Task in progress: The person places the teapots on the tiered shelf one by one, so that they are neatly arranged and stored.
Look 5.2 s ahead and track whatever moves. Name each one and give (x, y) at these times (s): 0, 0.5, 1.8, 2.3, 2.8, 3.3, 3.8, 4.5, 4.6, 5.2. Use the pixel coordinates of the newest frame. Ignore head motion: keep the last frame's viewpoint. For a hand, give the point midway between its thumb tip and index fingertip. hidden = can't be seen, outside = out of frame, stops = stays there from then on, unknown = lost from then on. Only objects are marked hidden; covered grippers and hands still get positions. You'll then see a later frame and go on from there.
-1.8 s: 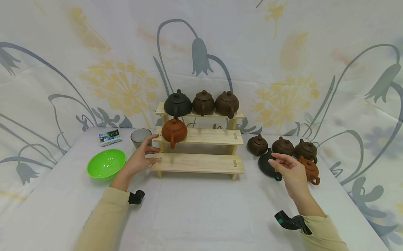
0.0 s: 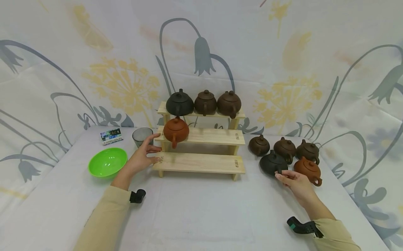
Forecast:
black clay teapot: (273, 165) (272, 163) (235, 146) (216, 141) (206, 135) stops
right hand: (276, 173) (276, 173) (239, 160) (219, 154) (207, 147) (206, 146) (223, 148) (249, 153) (251, 154) (261, 153)

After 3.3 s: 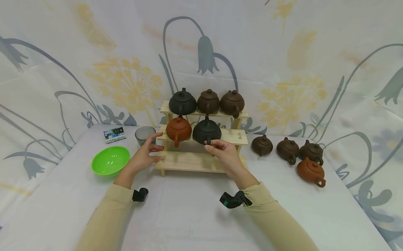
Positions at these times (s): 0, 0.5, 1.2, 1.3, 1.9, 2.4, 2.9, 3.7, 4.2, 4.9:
dark brown clay teapot: (262, 146) (262, 146) (262, 146) (262, 146) (262, 146) (262, 145) (262, 146) (263, 139) (248, 138) (234, 134)
right hand: (208, 145) (226, 148) (251, 153) (254, 154) (263, 153) (260, 152) (261, 151) (263, 149) (252, 150) (238, 147)

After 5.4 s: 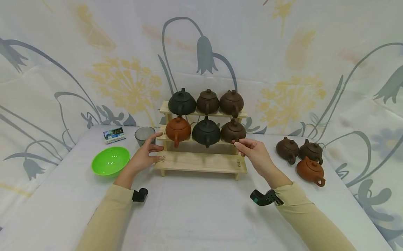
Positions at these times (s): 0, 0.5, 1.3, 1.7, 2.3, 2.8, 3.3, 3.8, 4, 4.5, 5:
dark brown clay teapot: (287, 149) (287, 149) (287, 149) (287, 149) (287, 149) (288, 150) (285, 152) (274, 154) (268, 154) (249, 159) (225, 165)
right hand: (236, 143) (248, 146) (274, 154) (284, 157) (290, 158) (281, 159) (279, 158) (271, 161) (266, 164) (249, 173) (226, 181)

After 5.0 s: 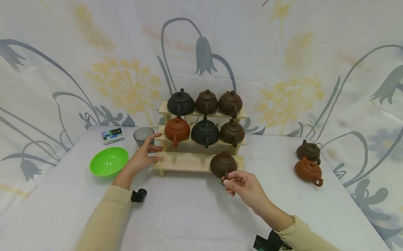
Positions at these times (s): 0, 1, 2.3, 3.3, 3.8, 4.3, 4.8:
dark brown clay teapot: (224, 165) (186, 159) (177, 158) stops
right hand: (225, 181) (186, 178) (188, 176) (252, 167) (280, 168) (305, 171) (319, 176)

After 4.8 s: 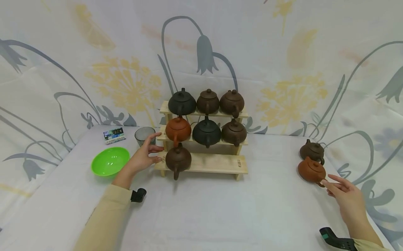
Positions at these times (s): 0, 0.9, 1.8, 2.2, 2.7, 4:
red-orange clay teapot: (312, 171) (311, 171) (284, 166) (266, 164) (242, 166) (204, 161)
right hand: (323, 177) (312, 182) (285, 176) (269, 178) (245, 182) (205, 177)

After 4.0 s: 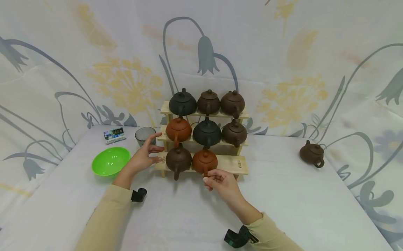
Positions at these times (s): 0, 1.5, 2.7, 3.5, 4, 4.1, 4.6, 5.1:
dark brown clay teapot: (312, 153) (312, 153) (312, 153) (312, 154) (303, 157) (299, 157) (280, 154) (262, 158)
right hand: (206, 178) (258, 171) (307, 164) (308, 165) (299, 167) (297, 167) (281, 168) (265, 177)

